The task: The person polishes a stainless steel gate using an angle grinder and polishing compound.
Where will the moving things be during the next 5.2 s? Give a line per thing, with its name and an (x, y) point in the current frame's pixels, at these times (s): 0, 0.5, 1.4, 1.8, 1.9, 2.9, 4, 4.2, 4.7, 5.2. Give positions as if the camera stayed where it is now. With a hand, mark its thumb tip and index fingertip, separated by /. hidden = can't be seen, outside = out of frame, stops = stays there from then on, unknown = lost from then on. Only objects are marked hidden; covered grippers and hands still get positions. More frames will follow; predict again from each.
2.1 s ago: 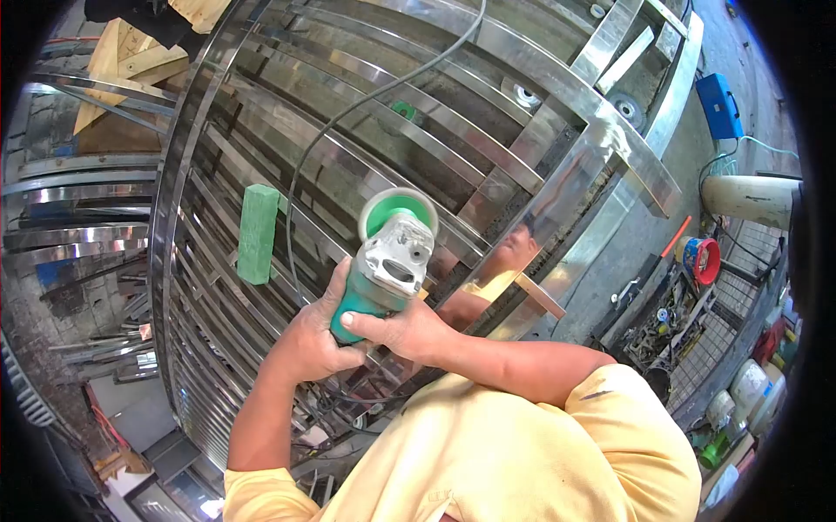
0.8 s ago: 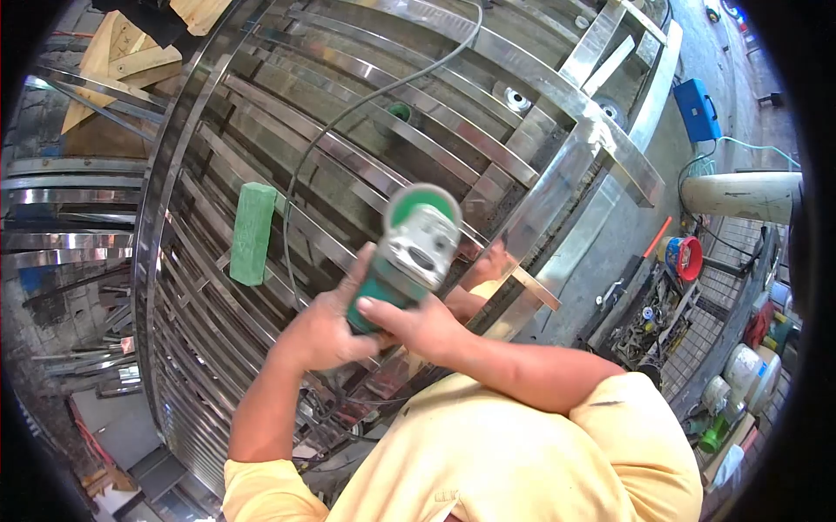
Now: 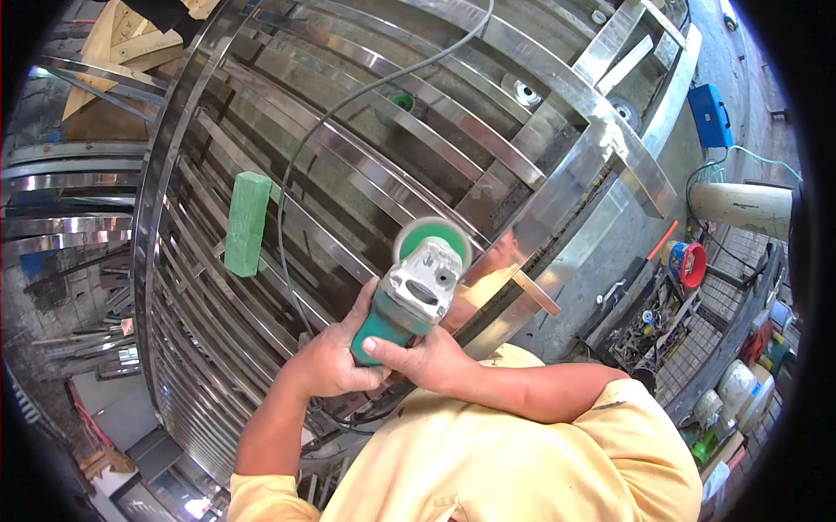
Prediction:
teal angle grinder with green polishing disc: (414, 291) (468, 245) (503, 211) (446, 162) (456, 170) (405, 105) (494, 194) (503, 183) (512, 190) (452, 251)
left hand: (381, 371)/(369, 269) (430, 342)/(422, 220) (455, 309)/(473, 177) (410, 260)/(411, 132) (415, 265)/(417, 138) (386, 189)/(363, 94) (448, 286)/(449, 162) (464, 279)/(455, 155) (469, 290)/(462, 162) (441, 347)/(395, 256)
right hand: (369, 343)/(375, 309) (421, 299)/(420, 263) (464, 259)/(453, 210) (411, 206)/(396, 194) (415, 212)/(403, 194) (358, 140)/(363, 169) (443, 223)/(438, 213) (452, 221)/(446, 213) (463, 233)/(458, 213) (414, 318)/(406, 278)

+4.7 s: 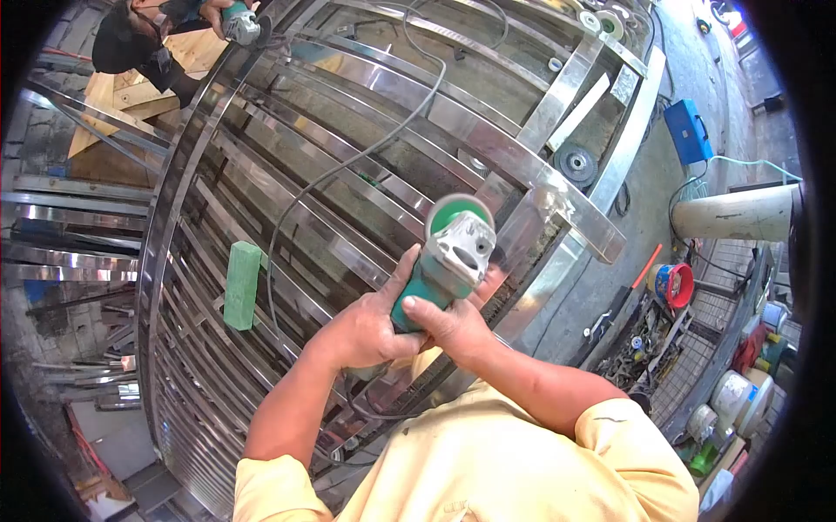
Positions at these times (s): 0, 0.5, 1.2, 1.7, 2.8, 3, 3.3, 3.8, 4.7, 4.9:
teal angle grinder with green polishing disc: (448, 264) (400, 315) (455, 349) (457, 454) (377, 452) (370, 463) (392, 450) (488, 475) (575, 372) (565, 364)
green polishing compound bar: (242, 284) (242, 284) (239, 272) (252, 341) (338, 415) (343, 407) (306, 415) (237, 286) stops
left hand: (413, 347)/(404, 244) (395, 391)/(354, 321) (262, 301)/(235, 283) (214, 366)/(244, 343) (307, 429)/(329, 406) (319, 423)/(334, 396) (305, 446)/(280, 403) (246, 305)/(215, 284) (243, 304)/(213, 276) (242, 304)/(211, 277)
right hand: (402, 304)/(408, 282) (365, 369)/(366, 337) (438, 381)/(463, 292) (438, 477)/(484, 420) (365, 466)/(385, 420) (361, 480)/(377, 435) (378, 470)/(401, 414) (486, 500)/(496, 449) (585, 368)/(591, 359) (566, 365)/(578, 344)

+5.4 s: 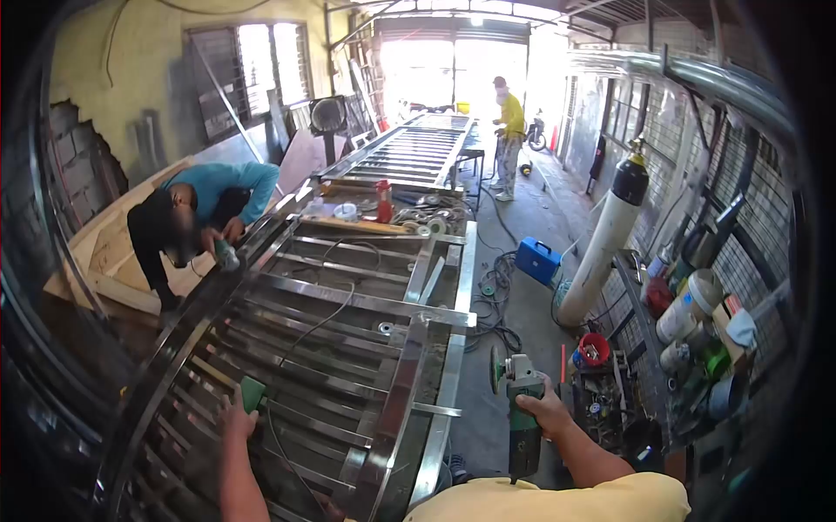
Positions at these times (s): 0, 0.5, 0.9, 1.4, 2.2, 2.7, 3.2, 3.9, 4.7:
teal angle grinder with green polishing disc: (522, 398) (523, 403) (498, 411) (522, 434) (521, 514) (580, 434) (608, 423) (613, 415) (616, 407)
white extension socket with cord: outside outside outside outside outside (460, 474) (475, 386) (435, 409) (434, 376)
left hand: (257, 413)/(233, 385) (333, 520)/(303, 513) outside outside outside (488, 494)/(481, 491) (505, 397)/(501, 393) (435, 434)/(418, 429) (451, 392)/(441, 387)
right hand: (515, 402)/(527, 376) (523, 410)/(522, 374) (508, 413)/(482, 398) (533, 442)/(511, 416) outside/(518, 479) (590, 438)/(573, 425) (618, 427)/(600, 410) (620, 417)/(604, 403) (623, 410)/(608, 396)

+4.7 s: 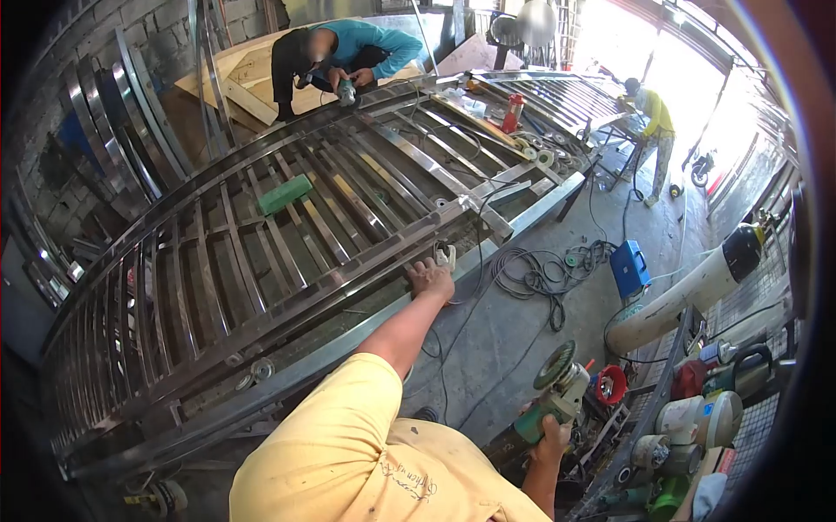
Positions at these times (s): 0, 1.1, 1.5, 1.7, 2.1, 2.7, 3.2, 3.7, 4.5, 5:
teal angle grinder with green polishing disc: (549, 408) (255, 298) (235, 288) (239, 264) (275, 258) (321, 259) (327, 254) (320, 260) (316, 246) (310, 236)
left hand: (444, 276)/(442, 268) (272, 367)/(262, 331) (223, 347)/(211, 297) (237, 324)/(223, 277) (253, 316)/(253, 261) (274, 283)/(309, 238) (284, 283)/(312, 237) (275, 285)/(303, 243) (276, 273)/(302, 232) (277, 259)/(298, 221)
right hand: (549, 416)/(555, 392) (235, 306)/(282, 281) (210, 314)/(220, 300) (214, 283)/(224, 275) (240, 265)/(254, 260) (287, 256)/(296, 261) (296, 250)/(308, 256) (289, 252)/(299, 259) (285, 244)/(300, 248) (284, 235)/(297, 241)

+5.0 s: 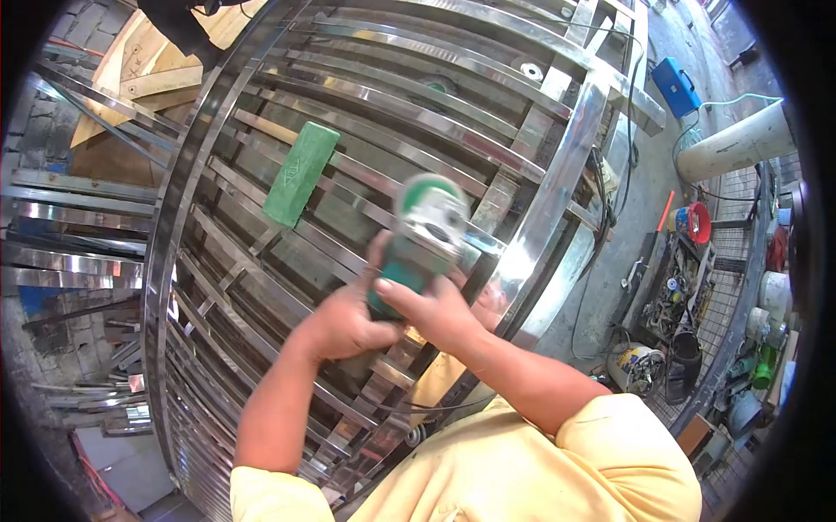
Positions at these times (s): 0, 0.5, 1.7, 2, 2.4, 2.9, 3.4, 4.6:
teal angle grinder with green polishing disc: (421, 248) (454, 274) (410, 344) (423, 357) (423, 360) (413, 364) (407, 354) (494, 377)
left hand: (396, 330)/(376, 228) (422, 356)/(408, 254) (399, 423)/(366, 339) (404, 432)/(380, 351) (410, 434)/(379, 358) (401, 437)/(374, 358) (397, 422)/(363, 344) (320, 186)/(290, 156)
right hand: (381, 284)/(391, 257) (406, 313)/(417, 277) (377, 399)/(386, 357) (386, 405)/(393, 369) (391, 414)/(396, 375) (380, 411)/(386, 380) (373, 396)/(382, 366) (485, 406)/(513, 321)

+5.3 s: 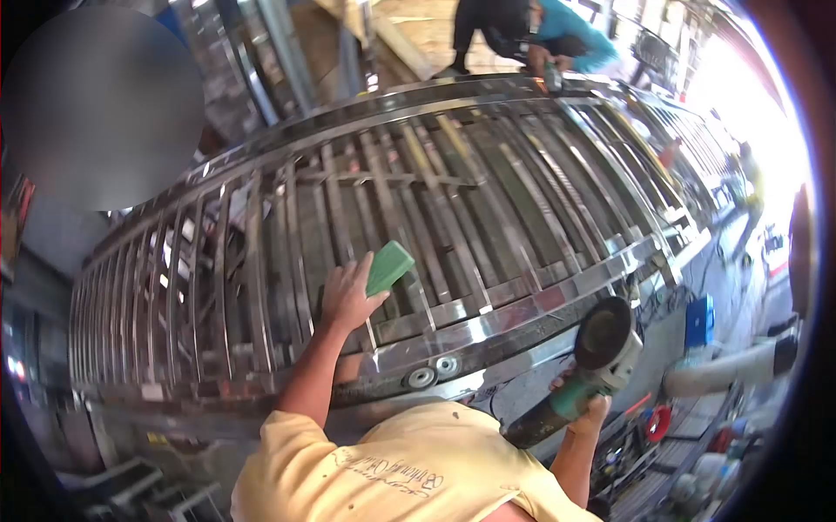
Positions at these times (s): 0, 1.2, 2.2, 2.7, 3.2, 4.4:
teal angle grinder with green polishing disc: (590, 376) (538, 349) (569, 296) (570, 308) (567, 306) (561, 298)
green polishing compound bar: (385, 270) (390, 289) stops
white extension socket with cord: (633, 289) (633, 289) (628, 301) (633, 288) (639, 282) (639, 195)
left hand: (385, 294)/(369, 251) (535, 417)/(533, 389) (578, 357)/(568, 346) (574, 363)/(569, 356) (573, 366)/(566, 361) (572, 354)/(566, 341)
right hand: (594, 402)/(580, 362) (613, 326)/(612, 301) (628, 288)/(624, 284) (621, 290)/(644, 282) (627, 291)/(642, 278) (627, 203)/(643, 191)

